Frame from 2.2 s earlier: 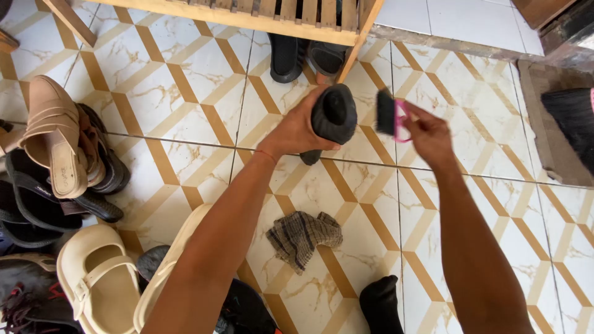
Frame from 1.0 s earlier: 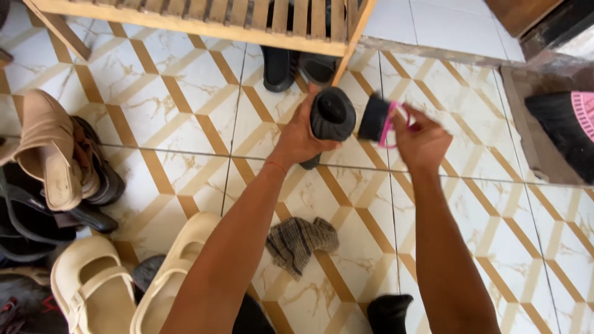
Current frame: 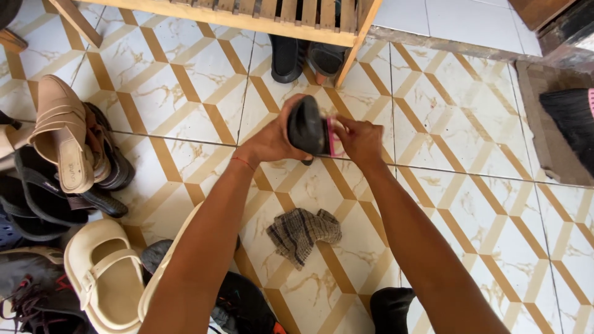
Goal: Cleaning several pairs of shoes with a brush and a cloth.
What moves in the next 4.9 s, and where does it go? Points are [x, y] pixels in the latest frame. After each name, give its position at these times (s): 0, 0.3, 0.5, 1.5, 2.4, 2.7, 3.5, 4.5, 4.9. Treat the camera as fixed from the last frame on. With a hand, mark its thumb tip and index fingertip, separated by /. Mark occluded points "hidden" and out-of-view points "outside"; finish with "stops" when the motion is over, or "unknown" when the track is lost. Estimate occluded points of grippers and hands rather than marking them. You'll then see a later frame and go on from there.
black rubber shoe: [305, 126] [285, 135] [281, 138] [277, 134] [281, 133] [279, 130] [277, 133] [300, 113] [293, 73]
pink hand brush: [329, 136] [321, 117] [327, 152] [315, 103] [309, 133] [330, 120] [329, 148] [325, 162] [325, 162]
left hand: [309, 161]/[305, 94] [286, 168]/[281, 101] [279, 170]/[275, 104] [274, 169]/[272, 101] [276, 164]/[278, 96] [281, 159]/[271, 95] [275, 162]/[264, 102] [284, 132]/[310, 97] [275, 88]/[276, 80]
right hand: [335, 121]/[337, 111] [332, 109]/[336, 100] [329, 140]/[332, 129] [329, 114]/[334, 111] [325, 139]/[319, 131] [346, 120]/[353, 115] [339, 146]/[340, 143] [322, 112]/[304, 118] [281, 113]/[302, 78]

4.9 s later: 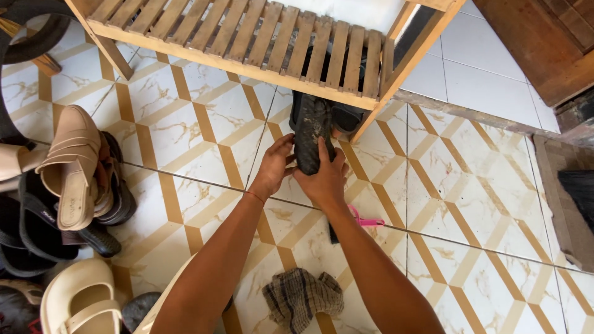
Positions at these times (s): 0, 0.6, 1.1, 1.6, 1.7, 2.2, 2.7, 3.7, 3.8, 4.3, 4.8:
black rubber shoe: [312, 132] [310, 115] [308, 108] [305, 99] [305, 101] [305, 99] [313, 106] [317, 108] [316, 110] [326, 110] [326, 110]
wooden shoe rack: [243, 39] [243, 39] [243, 39] [243, 39] [243, 39] [243, 39] [243, 39] [253, 31] [249, 30] [257, 25] [258, 31]
left hand: [291, 144]/[293, 134] [294, 106]/[289, 96] [299, 104]/[290, 85] [297, 102]/[282, 82] [297, 102]/[282, 82] [297, 99]/[286, 81] [296, 71]/[290, 84] [298, 74]/[302, 91] [294, 74]/[298, 90] [299, 73]/[297, 86] [305, 76]/[299, 86]
right hand: [295, 171]/[320, 137] [291, 139]/[337, 117] [298, 124]/[321, 110] [299, 111]/[323, 97] [299, 110]/[321, 98] [300, 105]/[313, 99] [309, 112]/[307, 115] [316, 105]/[313, 107] [315, 105]/[311, 110] [374, 111]/[371, 113] [379, 108]/[378, 111]

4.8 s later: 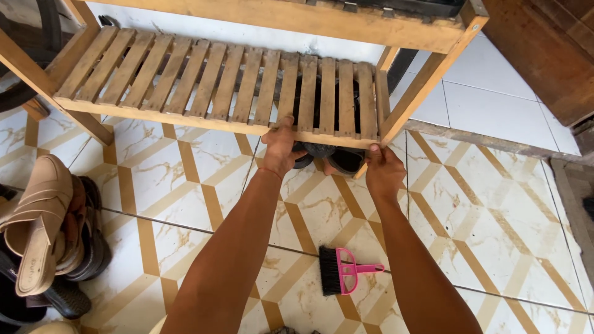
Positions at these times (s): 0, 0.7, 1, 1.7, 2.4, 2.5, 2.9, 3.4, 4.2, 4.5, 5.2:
black rubber shoe: [317, 150] [306, 149] [302, 153] [294, 163] [292, 170] [292, 165] [300, 153] [287, 156] [301, 155] [299, 156] [296, 156]
wooden shoe rack: [227, 83] [219, 83] [221, 83] [211, 85] stops
left hand: [290, 115]/[287, 123] [313, 147]/[297, 130] [293, 163]/[280, 141] [281, 176]/[275, 162] [235, 150]/[239, 146] [238, 149]/[251, 141] [282, 145]/[266, 134] [264, 135]/[280, 132] [273, 162]/[264, 141] [275, 166]/[265, 140] [273, 162]/[251, 144]
right hand: [373, 145]/[374, 147] [324, 141]/[322, 120] [331, 134]/[327, 116] [338, 178]/[337, 174] [325, 192]/[321, 184] [316, 187]/[313, 178] [308, 153]/[312, 147] [281, 159]/[282, 163] [316, 153]/[310, 155] [311, 157]/[309, 159] [302, 170]/[313, 173]

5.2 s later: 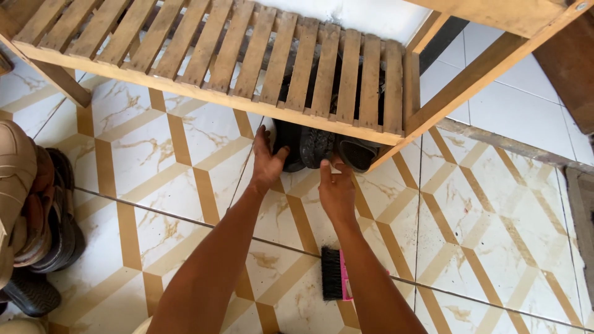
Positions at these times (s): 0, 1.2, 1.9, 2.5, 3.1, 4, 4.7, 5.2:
black rubber shoe: [316, 146] [324, 161] stops
pink hand brush: [339, 275] [339, 275] [297, 256] [416, 250] [272, 193] [364, 309] [336, 272] [245, 274]
grey striped cloth: outside outside outside [258, 241] [212, 221] [194, 226] [199, 227] [216, 218]
left hand: [286, 149]/[262, 125] [306, 176]/[268, 136] outside/[267, 315] [247, 271]/[241, 249] [196, 238]/[193, 227] [177, 271]/[148, 246] [188, 259]/[161, 237] [211, 253]/[184, 227]
right hand: [323, 163]/[333, 167] [327, 203]/[343, 180] [333, 269]/[330, 254] [452, 257]/[435, 245] [292, 206]/[289, 197] [391, 306]/[397, 305] [362, 268]/[375, 264] [278, 266]/[270, 264]

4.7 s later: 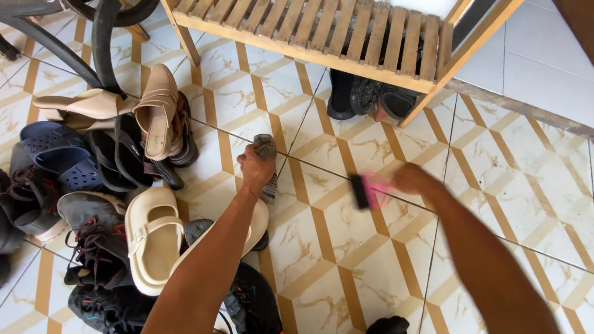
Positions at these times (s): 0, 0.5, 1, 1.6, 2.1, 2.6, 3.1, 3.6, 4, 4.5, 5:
pink hand brush: [368, 191] [307, 172] [469, 187] [411, 152] [387, 128] [403, 159] [400, 150] [345, 177] [405, 173] [337, 195] [337, 195]
grey striped cloth: [266, 160] [279, 155] [296, 162] [310, 169] [314, 171] [312, 170] [308, 168] [307, 167] [293, 161] [289, 166] [289, 167]
left hand: [273, 157]/[256, 143] [286, 156]/[270, 139] [300, 165]/[291, 147] [313, 170]/[306, 151] [317, 171]/[310, 154] [315, 168]/[306, 152] [310, 164]/[292, 150] [308, 166]/[290, 151] [290, 158]/[275, 142] [315, 184]/[297, 157] [318, 191]/[298, 157]
right hand: [388, 184]/[398, 186] [330, 167]/[325, 166] [447, 159]/[449, 163] [418, 153]/[422, 155] [396, 129]/[397, 133] [400, 149]/[406, 148] [412, 154]/[413, 160] [369, 176]/[363, 175] [419, 180]/[413, 177] [352, 151]/[376, 140] [357, 94]/[389, 98]

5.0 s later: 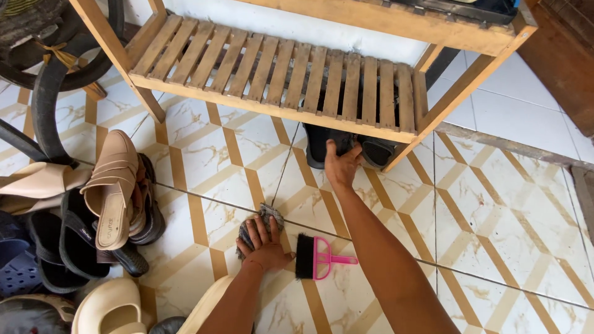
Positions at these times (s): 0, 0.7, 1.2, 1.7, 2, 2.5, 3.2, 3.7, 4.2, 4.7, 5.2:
grey striped cloth: [260, 229] [262, 228] [259, 223] [266, 191] [258, 195] [269, 204] stops
beige mule shoe: [114, 162] [114, 162] [114, 162] [114, 162] [114, 162] [114, 162] [91, 183] [125, 171] [223, 227] [304, 204] [306, 206]
beige mule shoe: [111, 217] [111, 217] [111, 217] [111, 217] [111, 217] [111, 217] [101, 232] [165, 222] [293, 264] [383, 221] [374, 220]
left hand: [295, 256]/[270, 217] [297, 252]/[272, 214] [298, 243]/[271, 209] [307, 202]/[278, 181] [304, 206]/[273, 180] [197, 212]/[188, 196] [105, 213]/[89, 209] [102, 216]/[105, 201] [202, 216]/[225, 208] [311, 203]/[288, 187] [300, 195]/[294, 187]
right hand: [325, 143]/[359, 142] [361, 141]/[334, 134] [309, 149]/[312, 148] [295, 146]/[292, 131] [297, 149]/[296, 129] [215, 200]/[214, 176] [113, 209]/[139, 195] [176, 205]/[170, 197] [306, 282]/[302, 244] [377, 242]/[374, 233] [379, 236]/[374, 242]

